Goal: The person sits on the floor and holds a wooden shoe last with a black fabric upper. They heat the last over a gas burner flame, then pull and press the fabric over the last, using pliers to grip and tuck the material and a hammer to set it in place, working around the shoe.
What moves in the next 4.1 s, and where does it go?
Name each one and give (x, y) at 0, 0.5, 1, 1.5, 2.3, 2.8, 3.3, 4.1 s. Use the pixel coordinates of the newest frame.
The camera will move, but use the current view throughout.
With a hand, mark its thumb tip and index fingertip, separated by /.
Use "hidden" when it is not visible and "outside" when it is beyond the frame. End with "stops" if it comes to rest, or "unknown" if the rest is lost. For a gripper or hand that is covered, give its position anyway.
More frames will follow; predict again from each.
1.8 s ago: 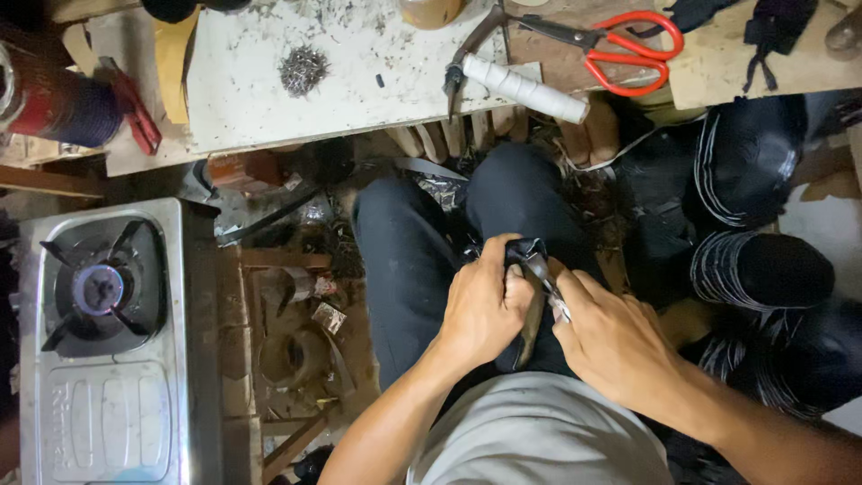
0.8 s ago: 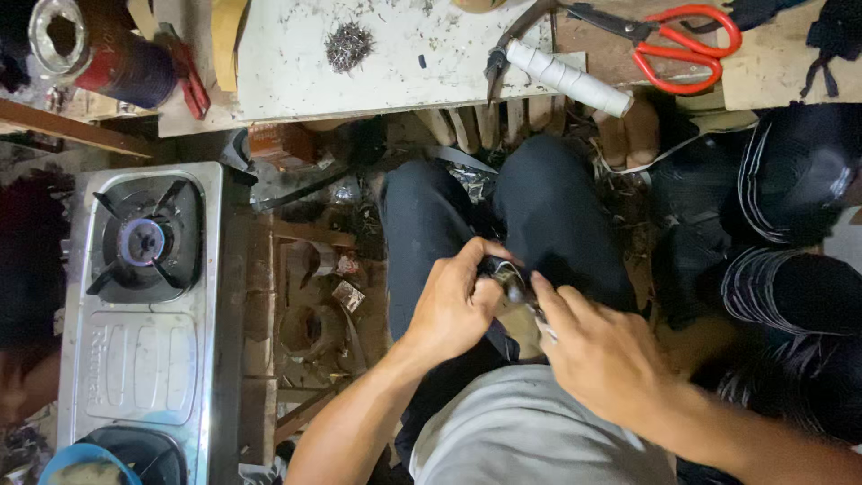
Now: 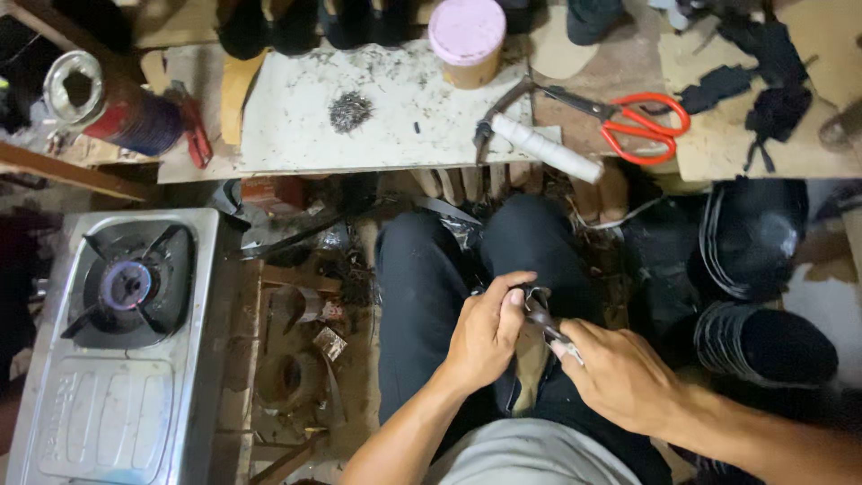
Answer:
wooden shoe last with black fabric upper: (527, 353) (496, 320) (481, 302) (494, 317) (493, 311) stops
pliers with white-wrapped handles: (552, 330) (478, 168) (492, 98) (555, 98) (587, 110) stops
hammer with white-wrapped handle: (532, 141) (532, 141) (532, 141) (532, 141) (618, 295) (542, 285) (595, 288) (540, 288)
left hand: (521, 290)/(532, 277) (466, 246)/(479, 237) (457, 240)/(468, 230) (473, 245)/(487, 236) (442, 227)/(492, 232) (434, 223)/(493, 226) (438, 222)/(495, 227) (432, 219)/(494, 219)
right hand: (559, 353)/(561, 340) (491, 173)/(500, 174) (493, 110)/(493, 83) (544, 136)/(561, 99) (542, 293)/(546, 290) (519, 294)/(519, 266) (531, 290)/(532, 283) (516, 304)/(518, 291)

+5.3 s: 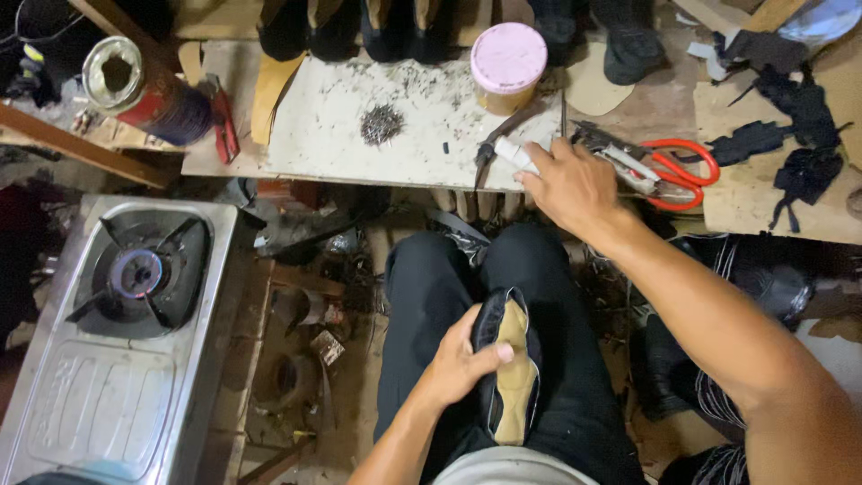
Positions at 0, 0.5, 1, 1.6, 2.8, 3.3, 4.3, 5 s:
wooden shoe last with black fabric upper: (509, 366) (486, 351) (145, 262) (10, 355) (536, 363) (513, 364) (473, 319) (468, 325)
pliers with white-wrapped handles: (617, 155) (604, 149) (629, 229) (571, 318) (601, 349) (564, 357) (525, 335) (500, 339)
left hand: (505, 342)/(505, 316) (484, 335)/(473, 299) (167, 278)/(135, 240) (122, 283)/(99, 265) (542, 389)/(534, 319) (527, 379)/(509, 314) (463, 324)/(464, 275) (455, 328)/(458, 285)
right hand: (528, 176)/(536, 147) (608, 178)/(618, 143) (628, 259)/(628, 236) (570, 324)/(554, 307) (617, 372)/(589, 337) (570, 377)/(553, 328) (528, 356)/(509, 330) (523, 358)/(487, 304)

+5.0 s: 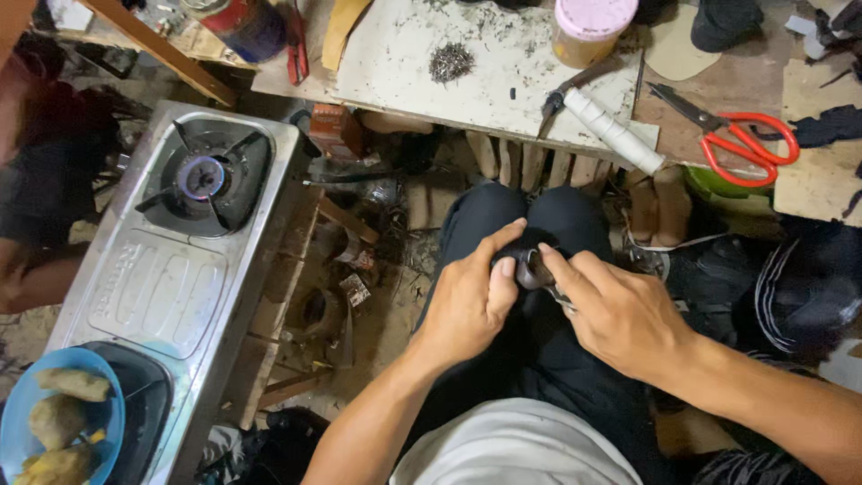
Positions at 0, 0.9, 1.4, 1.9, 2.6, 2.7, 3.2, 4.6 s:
wooden shoe last with black fabric upper: (521, 263) (528, 281) (522, 280) (524, 285) (524, 291) (521, 292) (520, 296) (514, 285)
pliers with white-wrapped handles: (550, 283) (540, 307) (533, 323) (533, 340) (527, 364) (527, 365) (523, 385) (540, 364)
left hand: (509, 262)/(518, 224) (501, 291)/(509, 253) (499, 303)/(505, 266) (500, 318)/(505, 277) (497, 340)/(504, 299) (496, 344)/(502, 303) (484, 350)/(495, 310) (484, 341)/(488, 312)
right hand: (567, 307)/(543, 247) (557, 321)/(542, 271) (551, 342)/(538, 289) (542, 368)/(534, 316) (529, 384)/(525, 344) (526, 388)/(521, 352) (527, 401)/(507, 403) (530, 377)/(540, 393)

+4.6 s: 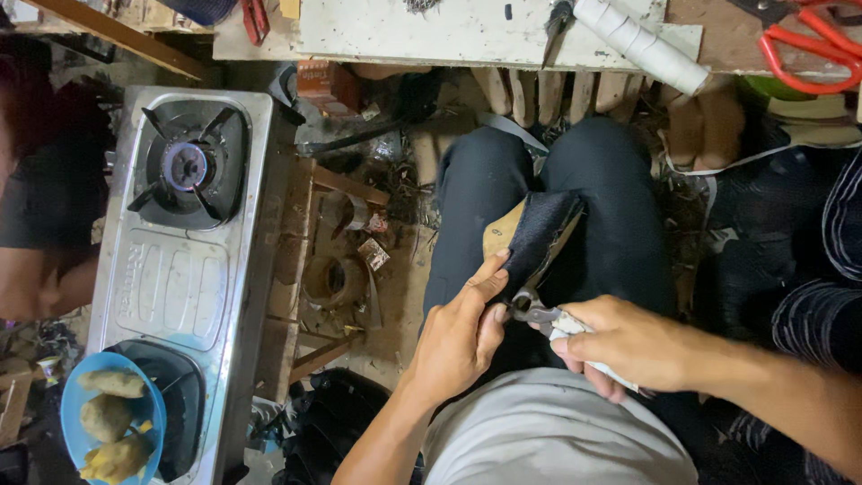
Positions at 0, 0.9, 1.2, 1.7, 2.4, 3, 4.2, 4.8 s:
wooden shoe last with black fabric upper: (529, 245) (519, 241) (517, 239) (525, 252) (497, 301) (528, 257) (556, 251) (559, 251)
pliers with white-wrapped handles: (566, 329) (542, 314) (530, 306) (547, 330) outside outside outside outside
hammer with white-wrapped handle: (625, 35) (625, 35) (625, 35) (625, 35) (625, 35) (625, 35) (717, 291) (622, 224)
left hand: (499, 311)/(501, 278) (460, 265)/(470, 253) (466, 267)/(470, 254) (495, 291)/(492, 267) (486, 259)/(494, 256) (499, 187)/(505, 173) (537, 128)/(580, 169) (537, 122)/(584, 160)
right hand: (555, 345)/(567, 359) (525, 325)/(525, 313) (524, 326)/(532, 325) (550, 347)/(563, 358) (526, 19)/(544, 14) outside (647, 301)/(650, 299) (631, 267)/(641, 243)

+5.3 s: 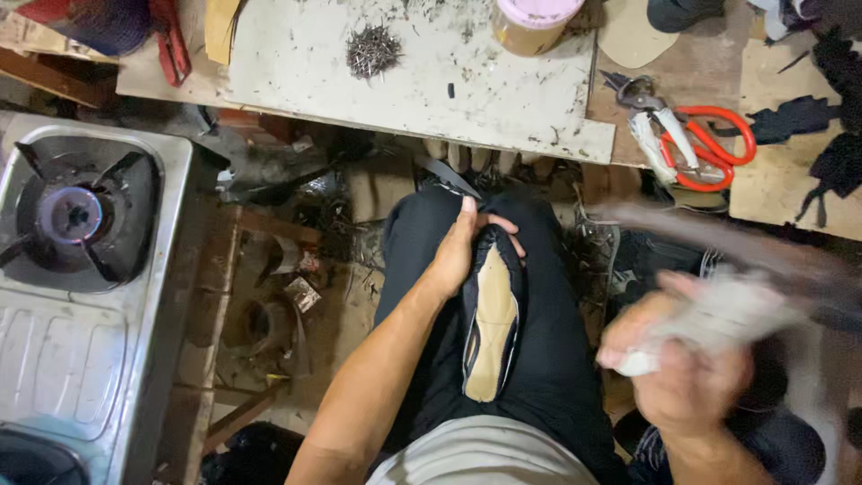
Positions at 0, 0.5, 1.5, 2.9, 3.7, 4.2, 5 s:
wooden shoe last with black fabric upper: (492, 315) (490, 317) (489, 321) (502, 307) (503, 369) (510, 381) (523, 393)
hammer with white-wrapped handle: (714, 307) (578, 260) (576, 304) (594, 139) stops
left hand: (465, 197)/(513, 233) (464, 198)/(515, 232) (456, 199)/(516, 223) (423, 200)/(484, 185) (495, 390)/(495, 284) (517, 403)/(512, 295) (527, 390)/(526, 299)
right hand: (602, 325)/(599, 284) (576, 287)/(578, 255) (557, 327)/(565, 298) (519, 388)/(546, 334) (497, 362)/(510, 270) (533, 374)/(529, 308) (566, 351)/(573, 330)

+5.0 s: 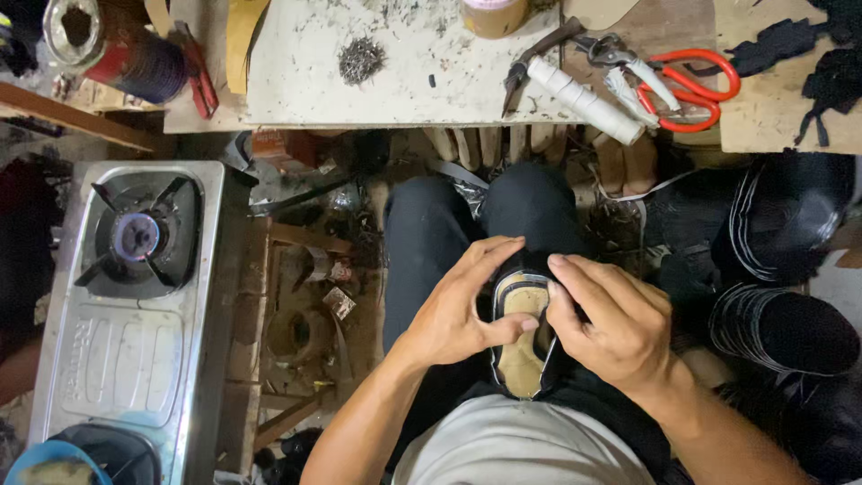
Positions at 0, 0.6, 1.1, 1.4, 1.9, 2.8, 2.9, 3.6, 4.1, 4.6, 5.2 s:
wooden shoe last with black fabric upper: (523, 330) (533, 329) (538, 326) (538, 326) (544, 324) (481, 293) (482, 288) (499, 307) (517, 322) (525, 330) (527, 322)
pliers with white-wrapped handles: (630, 75) (630, 75) (630, 75) (630, 75) (630, 75) (626, 59) (622, 59) (567, 301) (582, 313) (580, 350) (605, 318)
left hand: (529, 330)/(518, 244) (543, 333)/(531, 244) (549, 350)/(523, 243) (545, 342)/(534, 249) (557, 333)/(542, 264) (470, 219)/(474, 191) (473, 230)/(470, 193) (481, 233)/(506, 247) (510, 249)/(530, 264) (518, 256)/(534, 269) (533, 250)/(544, 261)
right hand: (560, 284)/(560, 259) (568, 284)/(568, 272) (564, 327)/(544, 267) (565, 329)/(546, 270) (573, 327)/(551, 280) (623, 94)/(646, 50) (624, 95)/(643, 54) (592, 321)/(568, 312) (575, 334)/(593, 353) (587, 366)/(568, 361) (606, 334)/(614, 343)

